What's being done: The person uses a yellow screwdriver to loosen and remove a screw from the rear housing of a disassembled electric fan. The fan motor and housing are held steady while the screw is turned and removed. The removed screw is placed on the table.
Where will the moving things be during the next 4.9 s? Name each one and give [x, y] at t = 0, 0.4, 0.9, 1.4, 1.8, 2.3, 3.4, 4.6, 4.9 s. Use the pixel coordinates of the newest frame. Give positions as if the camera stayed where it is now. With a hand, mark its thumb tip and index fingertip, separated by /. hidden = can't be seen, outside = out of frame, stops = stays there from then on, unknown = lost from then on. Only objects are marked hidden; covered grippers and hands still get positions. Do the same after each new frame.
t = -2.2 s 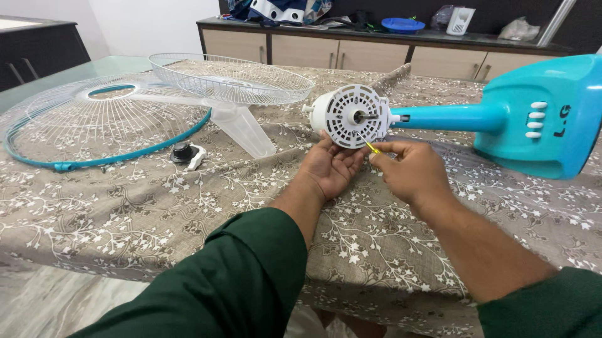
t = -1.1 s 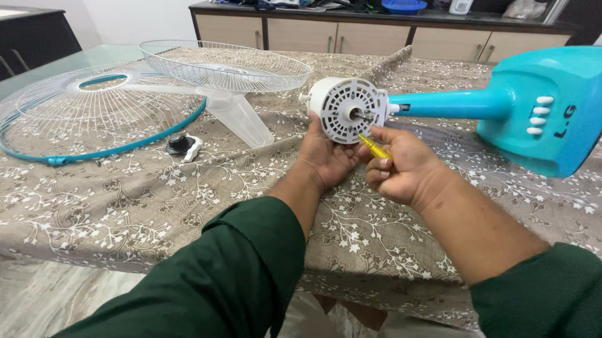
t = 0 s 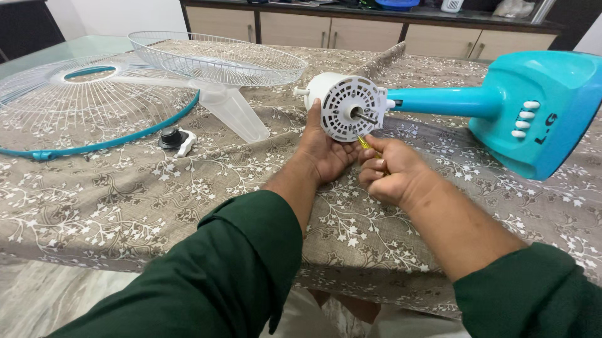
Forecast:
right hand: [370, 135]/[364, 144] [361, 153]/[370, 148] [361, 153]/[371, 147] [362, 143]/[363, 151] [369, 134]/[362, 142] [365, 137]/[359, 150] [358, 146]/[357, 152] [366, 141]/[365, 150] [365, 140]/[361, 155]

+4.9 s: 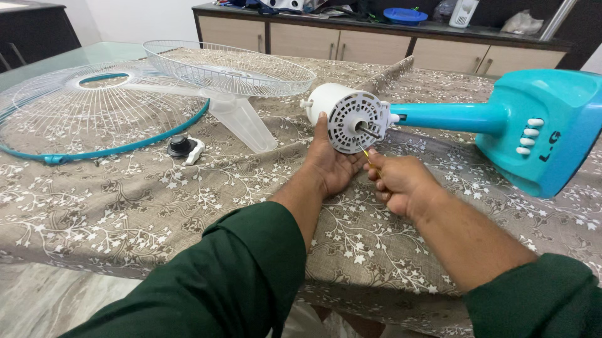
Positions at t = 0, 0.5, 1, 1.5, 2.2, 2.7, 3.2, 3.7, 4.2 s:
yellow screwdriver: [373, 163] [372, 176] [372, 165] [368, 161] [373, 167] [368, 160] [367, 155] [367, 167] [365, 158]
turquoise fan body with white motor: [459, 117] [457, 120] [454, 120] [454, 119] [456, 119] [452, 118] [450, 121] [447, 121] [444, 124]
right hand: [372, 154]/[367, 169] [365, 161]/[365, 171] [371, 154]/[366, 159] [370, 151]/[360, 162] [366, 149]/[364, 161] [365, 164]/[366, 165] [366, 156]/[367, 165] [367, 155]/[362, 162] [361, 163]/[368, 162]

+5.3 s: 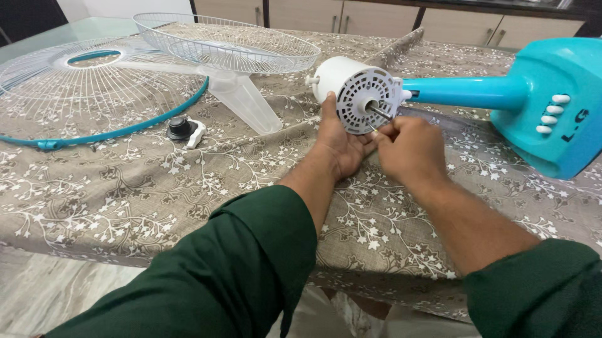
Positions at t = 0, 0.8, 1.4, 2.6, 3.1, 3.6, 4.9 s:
yellow screwdriver: [378, 133] [413, 166] [394, 182] hidden [401, 188] stops
turquoise fan body with white motor: [471, 92] [477, 94] [489, 96] [428, 102] [428, 102] [428, 102] [484, 101]
black round blade cap: [180, 129] [180, 129] [180, 129] [161, 134] [147, 130] hidden [150, 132]
white wing screw: [195, 137] [195, 137] [195, 137] [195, 137] [195, 137] [194, 151] outside
left hand: [328, 96]/[368, 101] [338, 90]/[361, 106] [334, 95]/[328, 105] [178, 150]/[155, 122] [143, 136]/[129, 129] [187, 157]/[173, 151] [385, 114]/[310, 99]
right hand: [375, 136]/[381, 137] [411, 170]/[413, 157] [412, 194]/[400, 179] [224, 175]/[228, 155] [228, 174]/[236, 165] [230, 174]/[236, 164] [589, 112]/outside

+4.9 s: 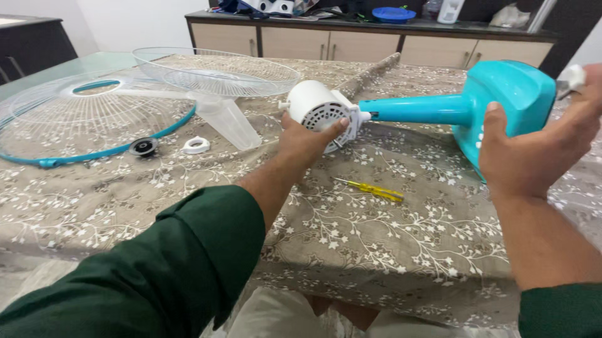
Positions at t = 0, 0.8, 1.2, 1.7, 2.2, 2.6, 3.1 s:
turquoise fan body with white motor: [431, 110] [435, 103] [422, 115] [419, 118] [425, 116] stops
white wing screw: [572, 81] hidden hidden [459, 74] [370, 101] [370, 102] [367, 105]
left hand: [344, 124]/[282, 115] [326, 125]/[298, 103] [311, 153]/[290, 128] [309, 142]/[266, 108] [277, 116]/[263, 112] [263, 116]/[270, 137] [258, 111]/[260, 124]
right hand: [503, 115]/[578, 80] [514, 125]/[556, 103] [512, 128]/[550, 108] [463, 78]/[465, 69] [365, 103]/[374, 96] [365, 106]/[370, 97] [372, 108]/[370, 100]

